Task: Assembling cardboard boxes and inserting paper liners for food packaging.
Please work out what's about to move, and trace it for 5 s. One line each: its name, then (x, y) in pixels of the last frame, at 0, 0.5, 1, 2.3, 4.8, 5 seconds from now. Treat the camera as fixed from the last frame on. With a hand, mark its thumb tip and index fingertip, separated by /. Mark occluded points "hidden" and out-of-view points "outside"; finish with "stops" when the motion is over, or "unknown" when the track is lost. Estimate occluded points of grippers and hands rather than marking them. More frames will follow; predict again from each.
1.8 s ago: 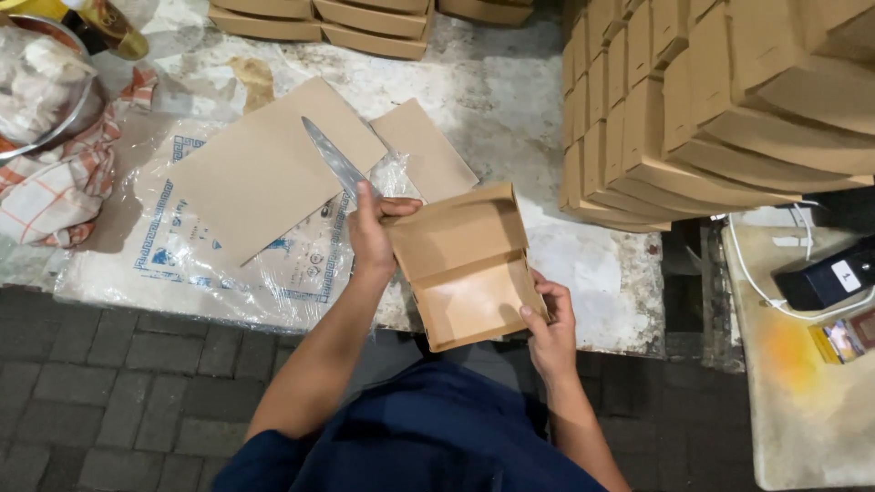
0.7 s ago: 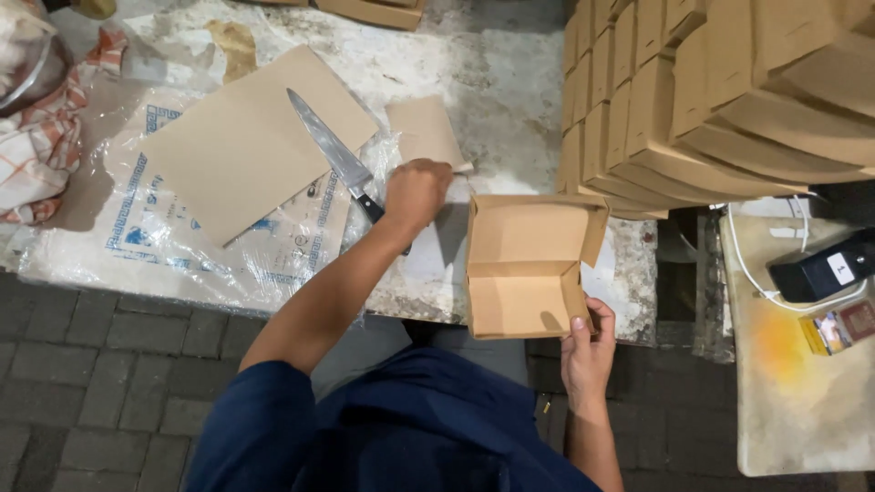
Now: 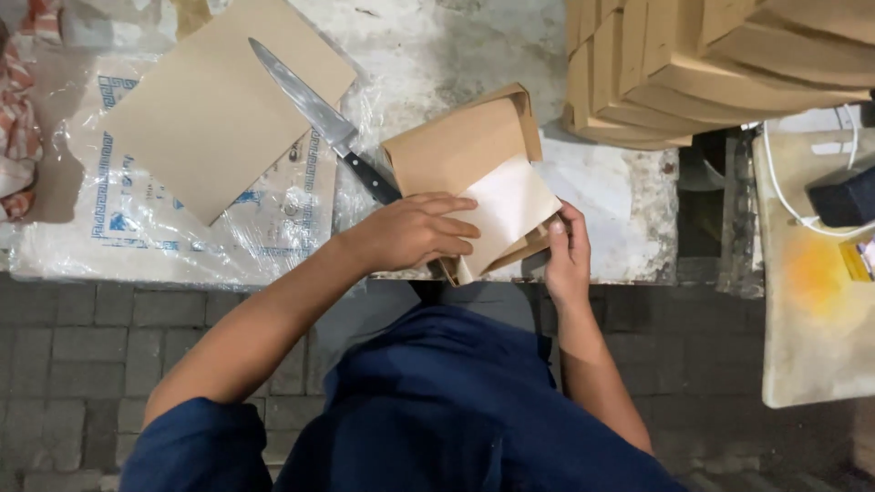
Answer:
brown cardboard food box: (468, 180) (474, 194) (475, 203) (474, 204) (480, 169) (471, 153)
small paper liner: (503, 215) (493, 226) (479, 233) (481, 236) (486, 179) (486, 179)
left hand: (461, 254)/(471, 249) (473, 290)/(471, 263) (454, 296)/(452, 273) (440, 266)/(449, 235) (419, 187)/(401, 150) (415, 184)/(393, 154)
right hand: (559, 224)/(553, 204) (534, 237)/(553, 213) (514, 241)/(523, 227) (532, 246)/(521, 204) (874, 427)/(864, 448) (757, 390)/(752, 408)

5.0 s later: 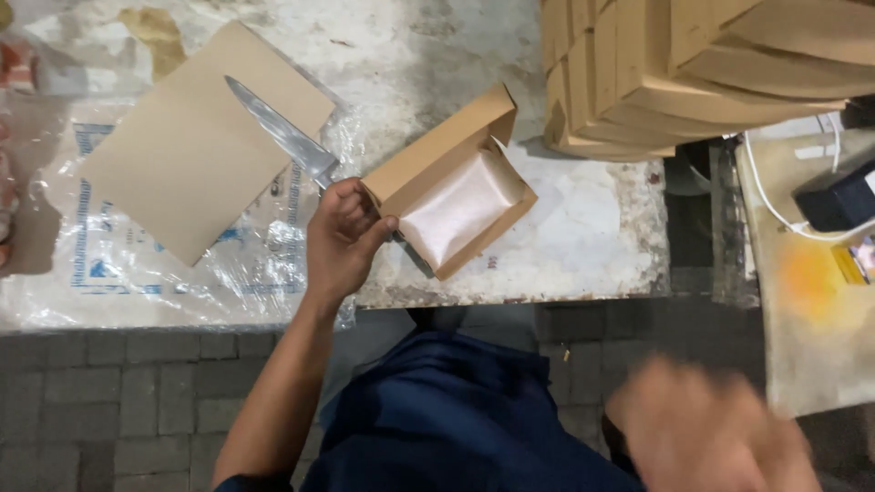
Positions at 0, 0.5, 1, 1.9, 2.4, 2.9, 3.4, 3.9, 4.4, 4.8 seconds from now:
brown cardboard food box: (451, 184) (470, 208) (478, 209) (502, 230) (629, 210) (622, 196) stops
black-handled kitchen knife: (312, 159) (312, 159) (312, 159) (312, 159) (312, 159) (312, 159) (313, 164) (424, 138) (481, 134) (484, 142)
large brown paper sheet: (205, 141) (205, 141) (205, 141) (205, 141) (205, 141) (195, 157) (227, 205) (271, 208) (398, 201) (420, 208)
left hand: (397, 218)/(374, 189) (434, 269)/(427, 216) (458, 281)/(438, 232) (488, 297)/(513, 281) (396, 255)/(394, 224) (263, 215)/(228, 179) (326, 256)/(310, 236) (324, 307)/(314, 267) (434, 287)/(442, 275) (437, 299)/(442, 280)
right hand: (757, 416)/(755, 434) (474, 260)/(527, 183) (459, 271)/(471, 240) (527, 268)/(563, 233) (642, 243)/(672, 252) (639, 246)/(649, 255) (364, 244)/(363, 196) (459, 210)/(455, 177) (507, 218)/(504, 182) (505, 273)/(499, 228)

